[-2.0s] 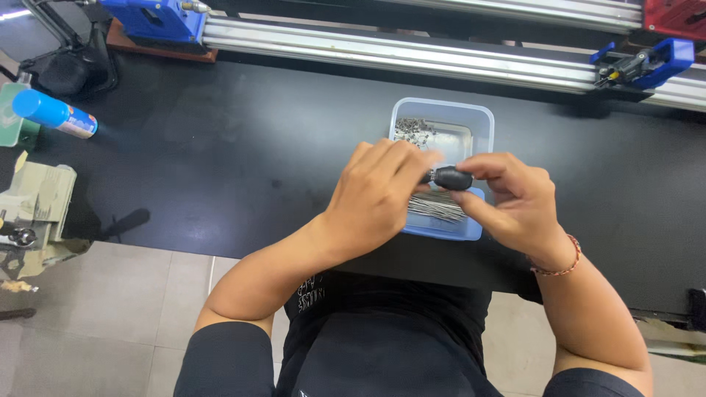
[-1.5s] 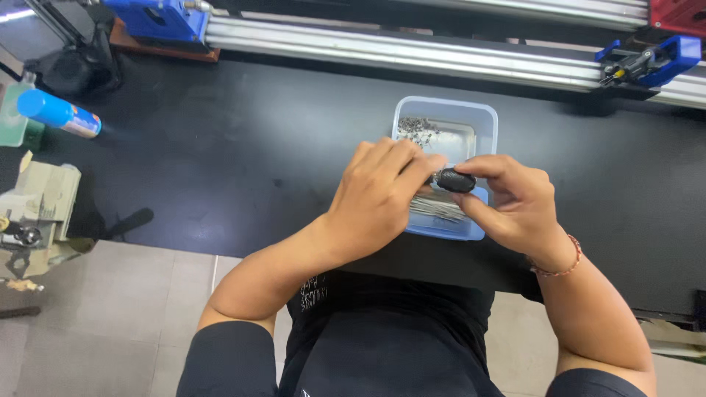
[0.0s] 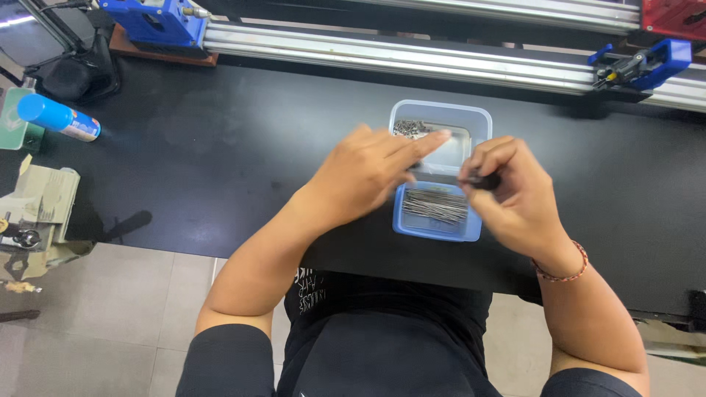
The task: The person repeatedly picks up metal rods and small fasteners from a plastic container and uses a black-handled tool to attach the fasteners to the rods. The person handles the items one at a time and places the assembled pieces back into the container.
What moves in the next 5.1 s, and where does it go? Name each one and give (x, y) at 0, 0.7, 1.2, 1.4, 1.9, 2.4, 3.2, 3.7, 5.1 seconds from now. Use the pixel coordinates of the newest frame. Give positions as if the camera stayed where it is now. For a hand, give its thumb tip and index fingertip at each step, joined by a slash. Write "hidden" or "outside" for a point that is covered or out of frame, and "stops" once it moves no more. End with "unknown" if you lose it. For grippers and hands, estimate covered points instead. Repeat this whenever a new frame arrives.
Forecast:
black tool handle with metal pins: (415, 165) (407, 144) (406, 174) (415, 205) (417, 202) (413, 171) (418, 176) (414, 173) (410, 171)
black oval tool knob: (483, 180) (488, 195) (492, 206) (488, 202) (478, 192) (468, 183) (446, 178) stops
left hand: (423, 189)/(441, 123) (412, 157)/(426, 123) (419, 187)/(431, 155) (430, 218)/(438, 196) (432, 222)/(443, 205) (417, 175)/(426, 157) (418, 182)/(432, 164) (420, 183)/(428, 159) (422, 177)/(441, 165)
right hand: (460, 190)/(473, 175) (441, 211)/(442, 213) (444, 207)/(447, 212) (451, 201)/(448, 208) (457, 187)/(445, 200) (460, 194)/(457, 180) (448, 193)/(450, 174) (451, 200)/(443, 159) (472, 161)/(447, 186)

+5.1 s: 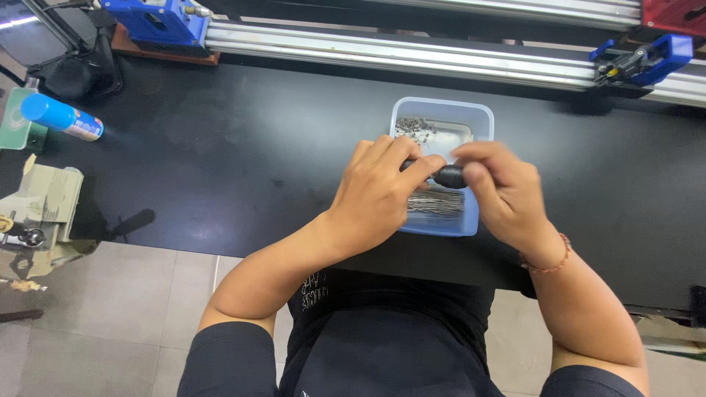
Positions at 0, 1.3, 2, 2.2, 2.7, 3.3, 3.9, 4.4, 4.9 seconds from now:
black tool handle with metal pins: (410, 168) (385, 119) (417, 207) (417, 200) (423, 183) (414, 168) (419, 169) (411, 158) (416, 158)
black oval tool knob: (449, 176) hidden hidden hidden (507, 179) (457, 170) stops
left hand: (423, 173)/(442, 161) (385, 133)/(404, 93) (429, 224)/(441, 203) (433, 226)/(441, 202) (434, 197)/(445, 183) (417, 173)/(430, 155) (422, 177)/(434, 151) (429, 168)/(442, 151) (429, 166)/(443, 154)
right hand: (473, 157)/(448, 182) (430, 193)/(437, 192) (463, 192)/(448, 202) (474, 178)/(456, 189) (464, 169)/(469, 146) (459, 176)/(465, 162) (458, 188)/(448, 156) (451, 187)/(465, 149) (468, 164)/(469, 144)

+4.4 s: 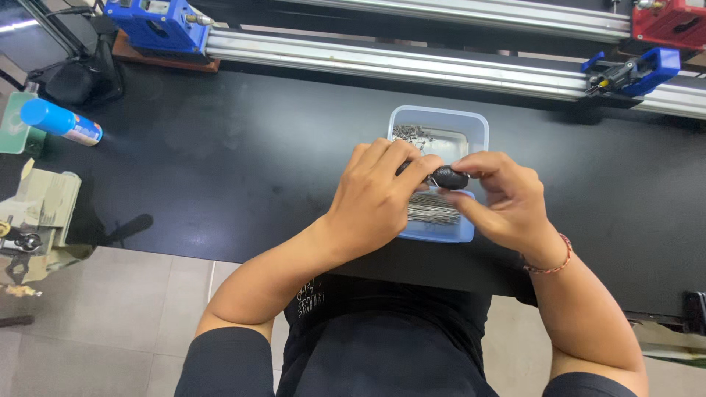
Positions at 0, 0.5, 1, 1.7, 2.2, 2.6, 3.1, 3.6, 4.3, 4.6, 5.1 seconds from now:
black tool handle with metal pins: (408, 169) (413, 168) (414, 168) (427, 177) (394, 138) (394, 163) (411, 209) (408, 183) (411, 184) (403, 170) (410, 179)
black oval tool knob: (450, 178) (452, 178) (454, 177) (457, 182) hidden hidden hidden (487, 193) (442, 186) (434, 167) (444, 179)
thin metal rod: hidden hidden hidden hidden hidden hidden hidden hidden (423, 186) (414, 174) (426, 206)
left hand: (425, 178)/(438, 162) (425, 176)/(439, 165) (426, 177)/(444, 165) (419, 170)/(449, 144) (399, 152)/(411, 118) (411, 176)/(420, 138) (427, 233)/(435, 209) (417, 196)/(432, 180) (415, 190)/(428, 174) (409, 181)/(424, 160) (416, 189)/(424, 167)
right hand: (447, 196)/(460, 160) (463, 175)/(465, 155) (473, 171)/(467, 157) (454, 192)/(464, 166) (427, 206)/(437, 207) (441, 210)/(446, 213) (458, 202)/(439, 205) (463, 191)/(464, 166) (450, 195)/(446, 179) (451, 202)/(438, 192) (453, 189)/(443, 200)

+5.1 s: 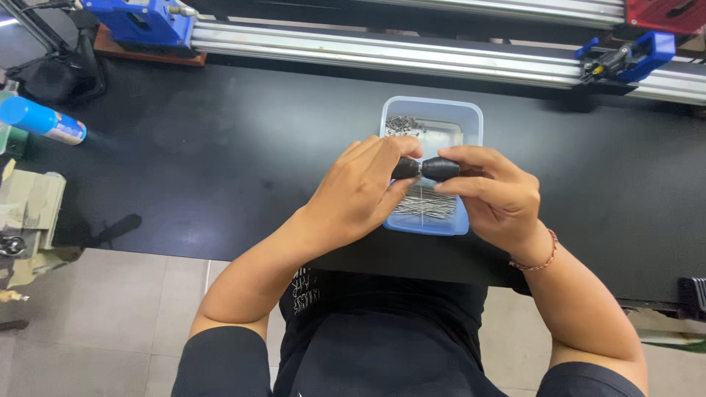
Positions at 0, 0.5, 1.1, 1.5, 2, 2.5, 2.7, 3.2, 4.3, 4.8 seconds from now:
black tool handle with metal pins: (405, 169) (420, 178) (406, 173) (420, 182) (417, 180) (420, 180) (400, 180) (406, 175) (391, 167) (408, 197)
black oval tool knob: (440, 169) (448, 179) (448, 183) (449, 185) (449, 183) (450, 183) (466, 185) (458, 185) (485, 198) (480, 189)
thin metal rod: (421, 196) (429, 189) (428, 191) (429, 190) (428, 184) (430, 181) hidden hidden hidden hidden
left hand: (412, 179)/(420, 156) (422, 178)/(439, 152) (409, 173)/(440, 169) (418, 172)/(442, 139) (418, 172)/(442, 136) (416, 166)/(444, 141) (420, 200)/(430, 129) (421, 194)/(436, 141) (406, 181)/(417, 141) (427, 217)/(432, 198)
right hand: (449, 179)/(439, 190) (463, 154)/(453, 218) (464, 158)/(460, 226) (466, 161)/(455, 226) (466, 161)/(456, 228) (445, 198)/(453, 170) (448, 198)/(455, 175) (438, 195)/(426, 175) (442, 197)/(440, 194) (454, 187)/(435, 193)

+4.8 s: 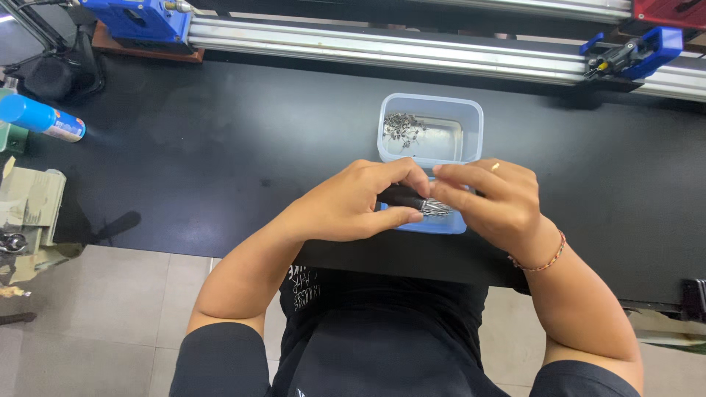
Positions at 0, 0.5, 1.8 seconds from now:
black tool handle with metal pins: (403, 197) (398, 171) (417, 177)
black oval tool knob: (477, 189) (471, 181) (448, 178)
left hand: (422, 218)/(427, 198) (407, 185)/(423, 163) (426, 180)/(439, 142)
right hand: (450, 186)/(432, 193) (460, 181)/(463, 173) (466, 151)/(444, 210)

